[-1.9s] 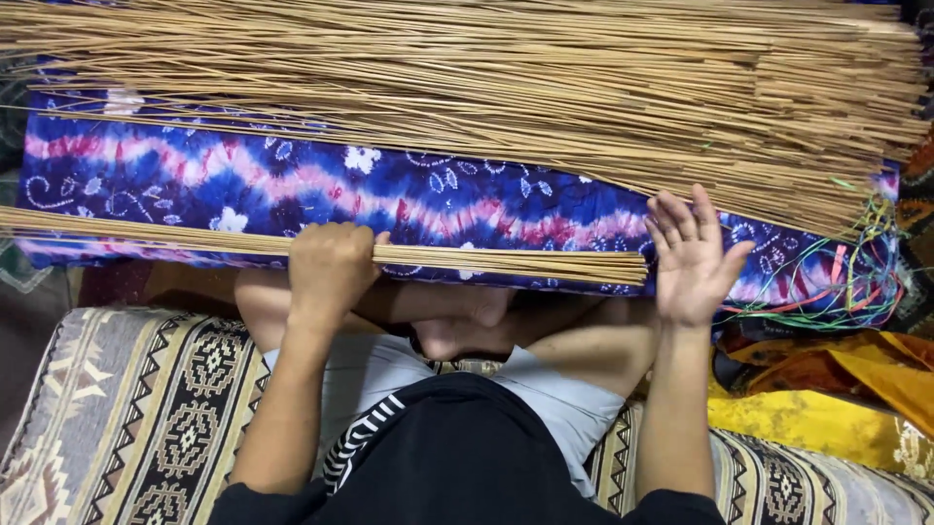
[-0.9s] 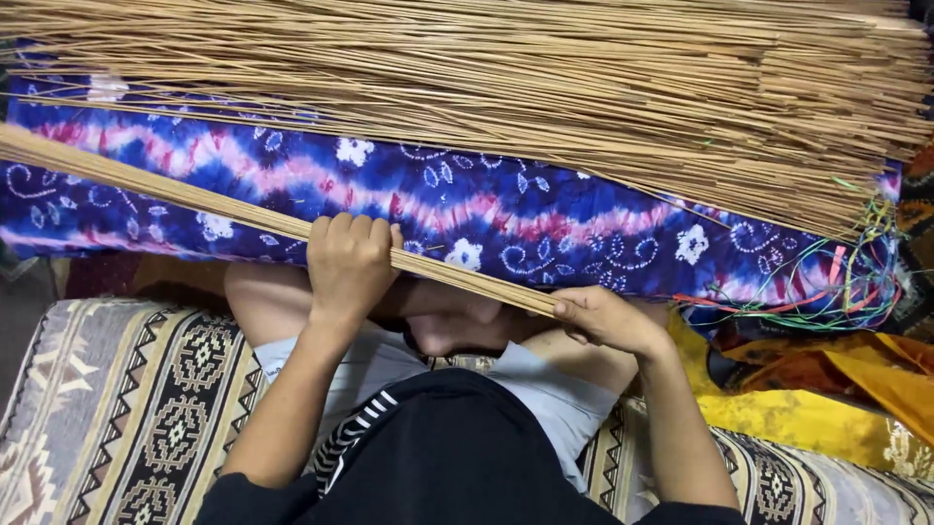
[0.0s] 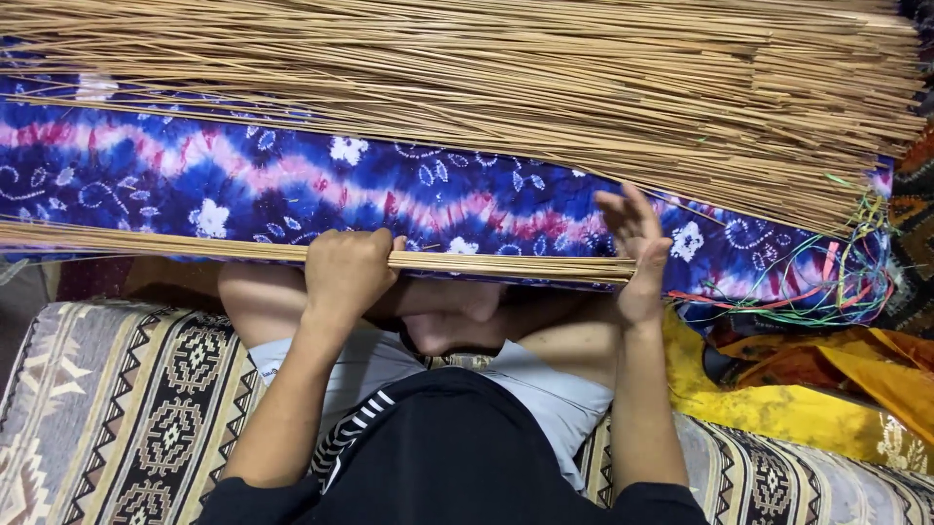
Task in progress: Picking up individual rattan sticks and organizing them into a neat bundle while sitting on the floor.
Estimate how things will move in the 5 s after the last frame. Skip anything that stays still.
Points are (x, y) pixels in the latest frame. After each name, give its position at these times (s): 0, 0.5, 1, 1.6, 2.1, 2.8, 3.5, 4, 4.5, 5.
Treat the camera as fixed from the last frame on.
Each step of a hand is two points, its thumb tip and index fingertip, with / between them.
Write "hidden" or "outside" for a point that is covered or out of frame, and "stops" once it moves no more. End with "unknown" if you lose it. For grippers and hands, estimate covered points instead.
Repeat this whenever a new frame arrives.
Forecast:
small bundle of rattan sticks: (306, 255) (294, 246) (310, 231) (323, 225) (325, 214) stops
single thin rattan stick: hidden hidden hidden hidden hidden hidden (369, 162) (363, 236) (403, 266) (378, 251)
left hand: (379, 251)/(378, 258) (404, 246)/(395, 256) (399, 228)/(384, 242) (374, 225)/(356, 233) (411, 230)/(377, 215) (417, 194)/(405, 170) (414, 179)/(404, 159) (446, 247)/(419, 253) (459, 271)/(446, 272) (414, 252)/(394, 253)
right hand: (674, 241)/(624, 180) (656, 252)/(587, 210) (542, 303)/(566, 291) (582, 259)/(610, 238) (587, 256)/(612, 229) (579, 220)/(576, 202) (572, 186)/(577, 185) (526, 257)/(542, 260) (507, 279)/(513, 280) (559, 276)/(561, 275)

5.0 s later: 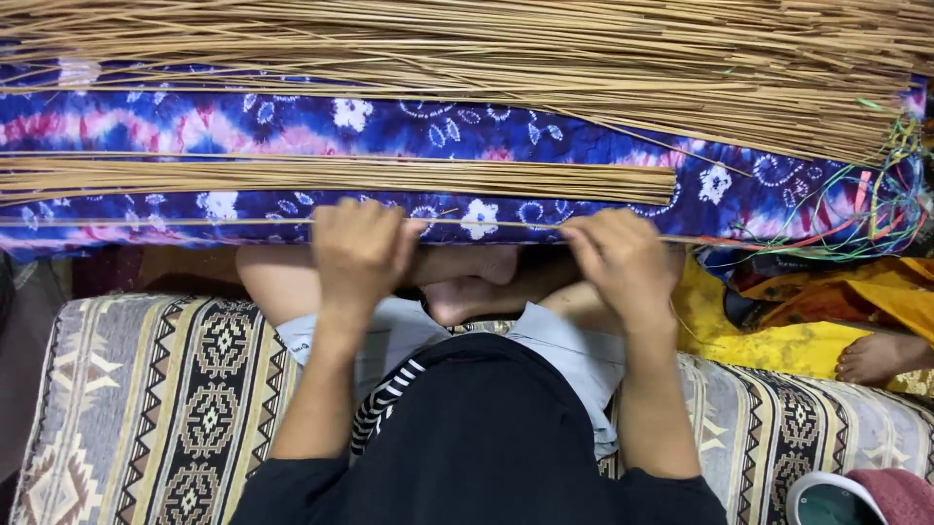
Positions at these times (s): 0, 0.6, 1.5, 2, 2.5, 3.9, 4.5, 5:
single thin rattan stick: (379, 220) (325, 233) (379, 244) (350, 251) (403, 232) (354, 237) (399, 257) (345, 263)
left hand: (416, 218)/(396, 220) (418, 226)/(394, 237) (459, 240)/(442, 242) (410, 244)/(394, 251) (370, 233)/(347, 242) (388, 227)/(357, 246) (446, 252)/(428, 264) (436, 255)/(419, 262)
right hand: (568, 231)/(570, 230) (525, 230)/(533, 229) (513, 235)/(517, 236) (527, 242)/(535, 240) (573, 240)/(588, 244) (566, 247)/(571, 240) (514, 259)/(510, 256) (515, 254)/(517, 252)

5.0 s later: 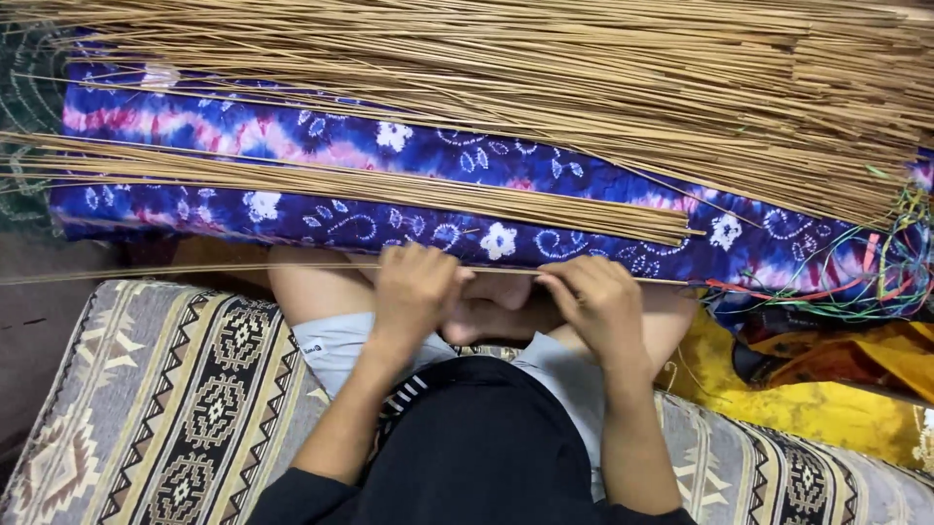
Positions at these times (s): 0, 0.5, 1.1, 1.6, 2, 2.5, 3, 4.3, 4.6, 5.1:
small bundle of rattan sticks: (347, 187) (347, 187) (347, 187) (347, 187) (347, 187) (347, 187) (367, 184) (395, 220) (442, 219) (418, 218)
single thin rattan stick: (379, 265) (430, 239) (558, 268) (400, 270) (375, 254) (392, 238) (370, 174) (408, 166) (444, 176) hidden
left hand: (464, 269)/(448, 274) (371, 239)/(355, 248) (443, 243)/(423, 252) (480, 271)/(462, 274) (432, 256)/(415, 256) (397, 236)/(377, 240) (406, 206)/(396, 172) (386, 197)/(356, 224) (402, 200)/(399, 148) (371, 192)/(340, 219)
right hand: (542, 275)/(543, 274) (629, 268)/(622, 269) (575, 276)/(574, 274) (509, 272)/(517, 270) (575, 272)/(576, 270) (608, 270)/(606, 269) (607, 238)/(613, 203) (633, 243)/(641, 243) (671, 252)/(670, 254) (668, 256)/(683, 240)

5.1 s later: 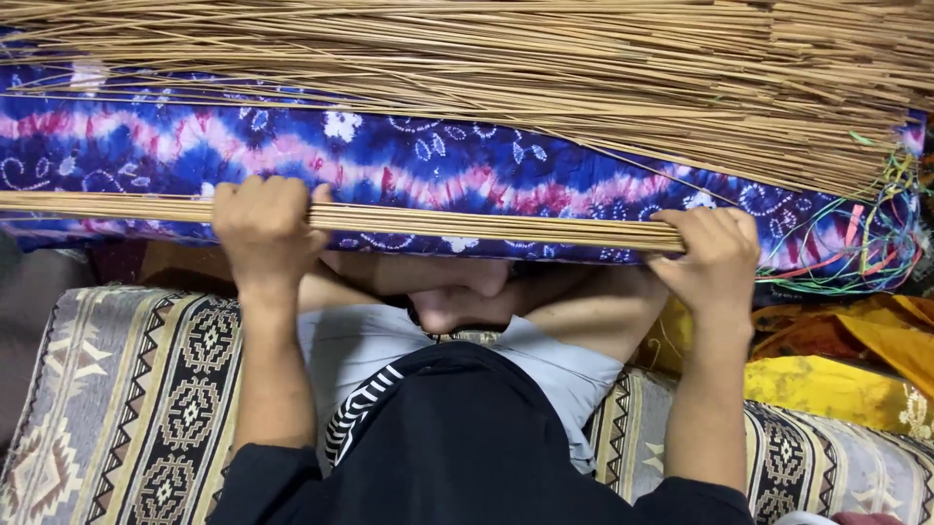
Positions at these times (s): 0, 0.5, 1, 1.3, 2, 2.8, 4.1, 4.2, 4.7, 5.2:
small bundle of rattan sticks: (358, 219) (333, 232) (340, 221) (341, 207) (338, 204) (343, 204) (322, 203) (323, 202) stops
left hand: (328, 188)/(298, 218) (337, 203)/(314, 230) (381, 197)/(362, 220) (414, 211)/(404, 211) (435, 240)/(413, 192) (433, 219)/(410, 190) stops
right hand: (644, 235)/(658, 219) (762, 221)/(691, 159) (678, 204)/(659, 200) (680, 208)/(671, 201) (667, 206)/(665, 204) (636, 232)/(653, 205) (655, 206)/(659, 196) (668, 199)/(669, 191) (668, 176)/(674, 155) (655, 185)/(665, 156)

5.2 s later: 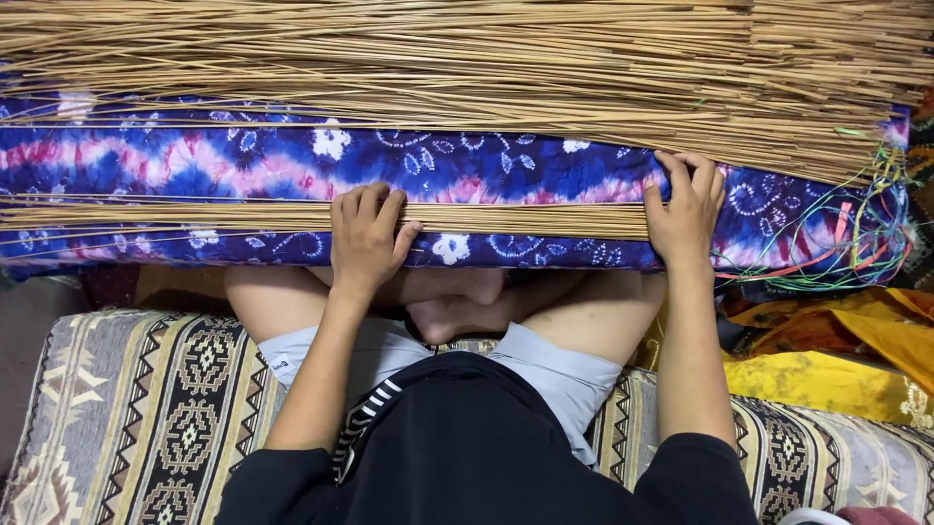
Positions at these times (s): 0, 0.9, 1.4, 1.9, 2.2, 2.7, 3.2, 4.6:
single thin rattan stick: hidden (342, 130) (342, 130) (340, 157) (367, 204) (361, 250) (364, 241) (397, 226)
left hand: (427, 224)/(402, 193) (424, 219)/(402, 194) (422, 221)/(396, 187) (408, 216)/(381, 172) (386, 224)/(366, 218) (364, 249)/(334, 258) (348, 239)/(319, 256) (287, 231)/(273, 240)
right hand: (645, 185)/(655, 157) (595, 244)/(605, 211) (586, 194)/(586, 176) (595, 171)/(597, 172) (644, 220)/(649, 214) (599, 250)/(605, 246) (610, 254)/(611, 253) (594, 236)/(604, 244)

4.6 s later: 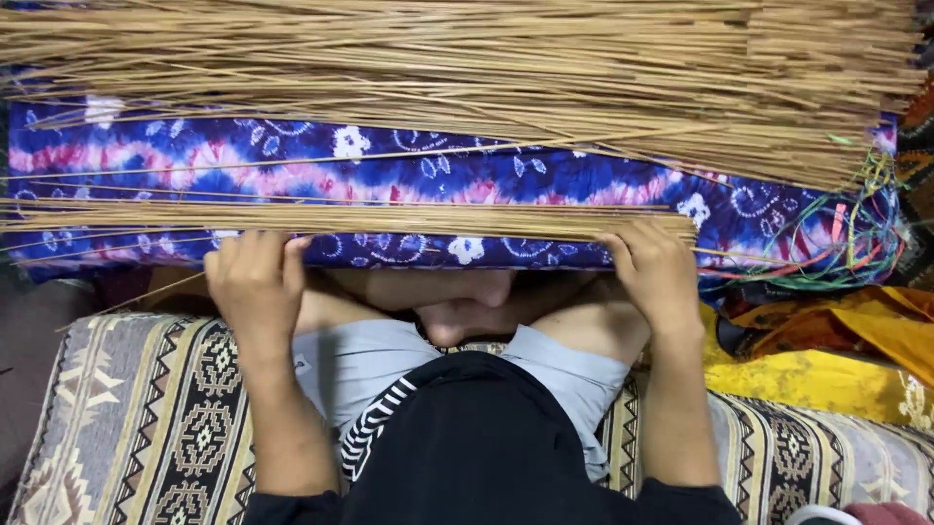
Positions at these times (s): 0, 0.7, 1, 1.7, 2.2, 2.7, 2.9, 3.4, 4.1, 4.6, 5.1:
single thin rattan stick: (409, 230) (316, 277) (336, 272) (362, 267) (403, 277) (402, 274) (373, 263) (387, 269) (357, 265) (357, 268) (409, 273)
left hand: (303, 235)/(289, 244) (416, 268)/(411, 269) (392, 264)/(372, 274) (410, 266)/(401, 265) (438, 273)/(417, 279) (432, 272)/(418, 275) (382, 261)/(368, 263) (401, 265)/(386, 268) (391, 262)/(378, 265) (398, 266)/(378, 266) (439, 274)/(419, 277)
right hand: (601, 237)/(611, 246) (554, 262)/(556, 260) (572, 267)/(572, 262) (585, 282)/(583, 281) (522, 282)/(525, 280) (546, 276)/(543, 274) (587, 274)/(585, 270) (555, 272)/(553, 271) (557, 269)/(557, 266) (563, 268)/(561, 264) (536, 276)/(534, 274)

